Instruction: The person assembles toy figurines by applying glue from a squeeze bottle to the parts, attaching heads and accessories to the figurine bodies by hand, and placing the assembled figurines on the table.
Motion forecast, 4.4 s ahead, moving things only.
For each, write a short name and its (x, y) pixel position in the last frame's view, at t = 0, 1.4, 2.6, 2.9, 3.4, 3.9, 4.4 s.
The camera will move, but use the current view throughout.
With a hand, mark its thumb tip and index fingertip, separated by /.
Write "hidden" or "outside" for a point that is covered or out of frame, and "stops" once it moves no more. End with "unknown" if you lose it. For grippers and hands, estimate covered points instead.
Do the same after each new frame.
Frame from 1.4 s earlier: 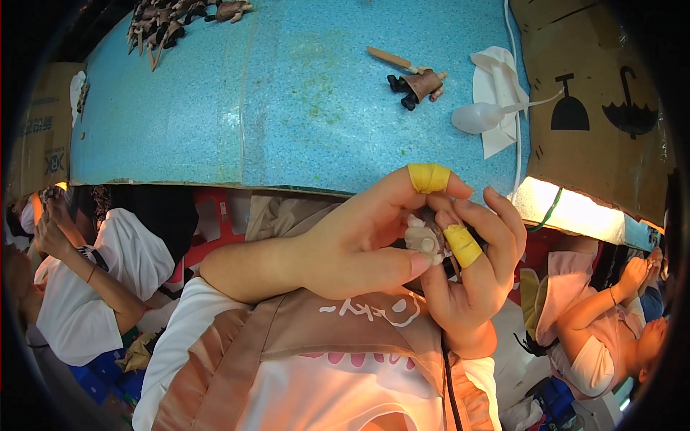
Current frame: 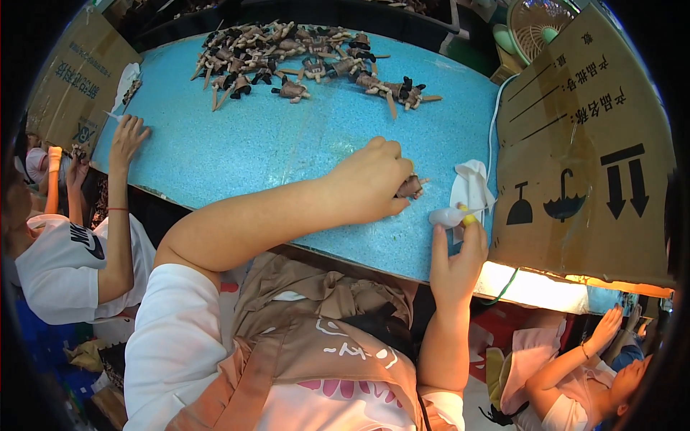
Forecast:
translucent glue squeeze bottle: (447, 217) (439, 347) (454, 352) stops
brown figurine body with sword: (409, 187) (417, 272) (417, 263) (417, 268) (416, 265) stops
left hand: (403, 206)/(404, 175) (414, 288)/(436, 263) (410, 281)/(431, 256) (409, 282)/(432, 259) (408, 284)/(430, 257) stops
right hand: (440, 231)/(462, 213) (443, 379)/(459, 365) (458, 380)/(473, 365) (457, 378)/(471, 362) (458, 376)/(474, 360) (448, 370)/(465, 361) (443, 376)/(459, 366)

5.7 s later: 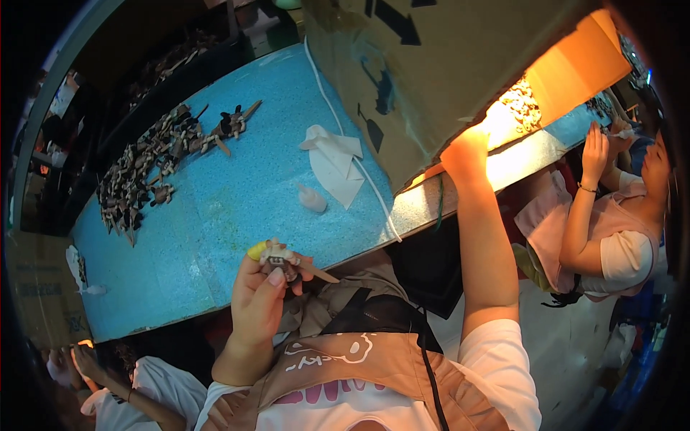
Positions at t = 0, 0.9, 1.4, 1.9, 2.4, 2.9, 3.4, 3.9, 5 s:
brown figurine body with sword: (282, 265) (334, 275) (325, 276) (331, 282) (335, 283) (329, 252) (339, 278) (334, 275) (336, 272)
beige figurine head: hidden (356, 265) (343, 279) (339, 294) (342, 294) (334, 245) (335, 257) (330, 255) (333, 250)
left hand: (276, 275)/(274, 241) (336, 295)/(333, 263) (327, 298)/(333, 263) (325, 301)/(333, 274) (327, 299)/(328, 270) (326, 281)/(328, 238) (335, 316)/(333, 251) (325, 306)/(333, 242) (336, 310)/(330, 239)
right hand: (433, 120)/(434, 118) (351, 286)/(366, 263) (346, 284)/(347, 282) (347, 293)/(341, 277) (352, 286)/(346, 275) (335, 294)/(336, 239) (341, 315)/(345, 249) (343, 311)/(345, 240) (342, 304)/(345, 224)

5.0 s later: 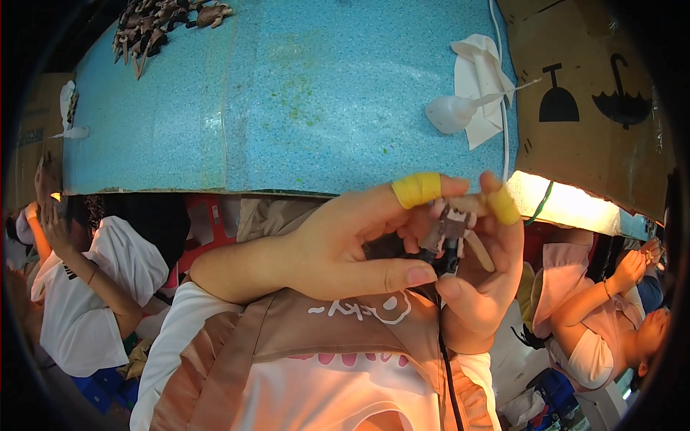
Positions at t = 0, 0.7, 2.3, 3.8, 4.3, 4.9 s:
translucent glue squeeze bottle: (451, 113) (451, 113) (462, 125) (463, 343) (464, 337) (472, 333)
brown figurine body with sword: (448, 234) (419, 224) hidden hidden hidden hidden
beige figurine head: (460, 205) (408, 229) hidden hidden hidden hidden
brown figurine body with sword: hidden hidden (288, 23) (413, 197) stops
left hand: (424, 282)/(459, 185) (414, 247)/(441, 166) (304, 42)/(298, 3) (409, 228)/(433, 180) stops
right hand: (444, 285)/(479, 176) (423, 242)/(436, 216) (452, 146)/(469, 128) (464, 363)/(493, 344) (469, 360)/(495, 341) (474, 357)/(500, 340)

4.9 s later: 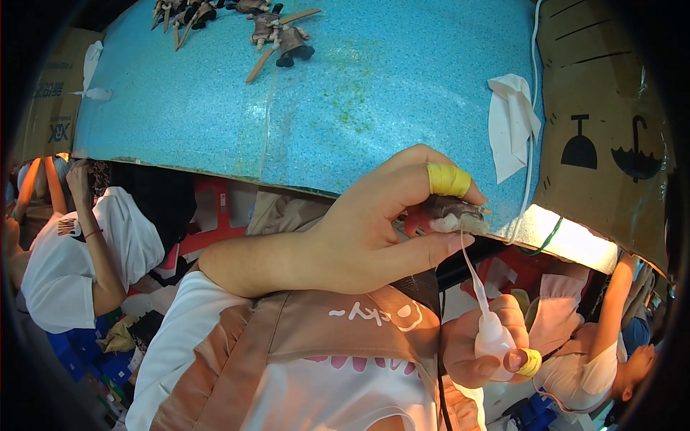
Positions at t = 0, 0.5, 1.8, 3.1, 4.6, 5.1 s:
translucent glue squeeze bottle: (494, 342) (502, 343) (501, 335) (484, 126) stops
brown figurine body with sword: (453, 215) (448, 209) (454, 204) (411, 163) (459, 250) (457, 250)
left hand: (444, 240)/(473, 202) (443, 232)/(469, 195) (446, 236)/(466, 192) (416, 186)/(419, 137) (451, 276)/(474, 242) (447, 272)/(473, 240)
right hand: (487, 365)/(511, 352) (497, 371)/(523, 352) (490, 355)/(517, 341) (605, 174)/(610, 178) (491, 261)/(514, 248) (473, 268)/(501, 257)

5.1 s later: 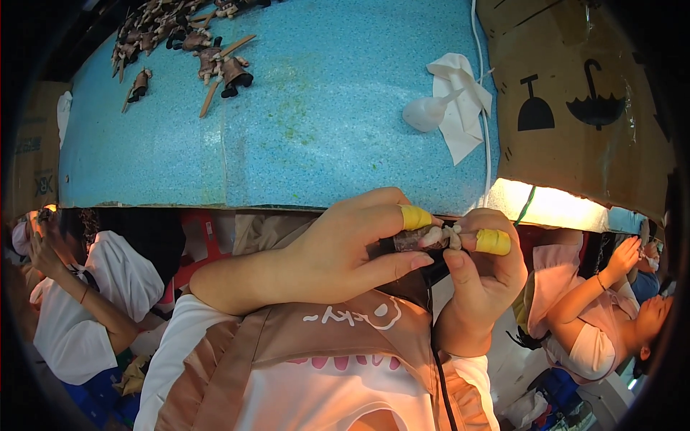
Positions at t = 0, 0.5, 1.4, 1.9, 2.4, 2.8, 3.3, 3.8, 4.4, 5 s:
brown figurine body with sword: (418, 239) (425, 242) (422, 239) (435, 219) (428, 237) (431, 236) (431, 242) (426, 236) (433, 245) (430, 237)
beige figurine head: (453, 237) (434, 252) (423, 253) (428, 213) (437, 211) (441, 208) (441, 216) (433, 207) (441, 220) (423, 233)
left hand: (413, 263)/(433, 227) (416, 270)/(446, 223) (400, 250)/(438, 216) (416, 242)/(435, 205) (414, 282)/(429, 199) (426, 281)/(433, 189) (421, 289)/(436, 201) (418, 287)/(431, 193) (418, 293)/(437, 205) (424, 276)/(444, 179)
right hand: (437, 255)/(465, 238) (420, 259)/(438, 261) (430, 246)/(444, 230) (418, 255)/(452, 216) (408, 280)/(450, 202) (418, 280)/(450, 199) (409, 285)/(451, 208) (421, 270)/(521, 182) (410, 295)/(484, 232) (421, 249)/(447, 223)

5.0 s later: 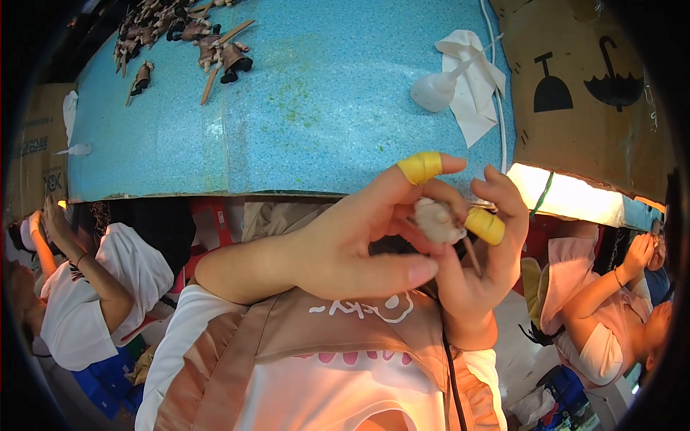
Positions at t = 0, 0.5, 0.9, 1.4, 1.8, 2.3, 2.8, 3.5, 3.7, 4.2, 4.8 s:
translucent glue squeeze bottle: (433, 92) (433, 92) (433, 92) (433, 92) (488, 186) (500, 322) (487, 325) (494, 327) (495, 321) (503, 321) (505, 316)
brown figurine body with sword: (440, 223) (428, 221) (265, 13) hidden hidden hidden hidden hidden hidden hidden hidden
beige figurine head: (432, 219) (415, 222) hidden hidden hidden hidden hidden hidden hidden hidden hidden
brown figurine body with sword: (234, 59) (234, 59) (234, 59) (232, 65) (362, 111) (404, 176) (403, 180) (403, 179) (403, 181) (397, 176) (393, 172)
left hand: (432, 265)/(455, 160) (414, 241)/(451, 169) outside/(283, 21) (258, 78)/(253, 47) (351, 114)/(376, 79) (421, 213)/(425, 157) (417, 220)/(424, 164) (415, 218)/(423, 163) (413, 218)/(421, 169) (409, 218)/(416, 157) (409, 212)/(413, 151)
right hand: (431, 236)/(458, 208) (425, 237)/(443, 215) (431, 197)/(461, 155) (404, 147)/(417, 100) (477, 206)/(501, 152) (502, 360)/(522, 326) (488, 349)/(517, 328) (498, 357)/(521, 333) (499, 354)/(520, 330) (506, 353)/(525, 330) (508, 352)/(530, 328)

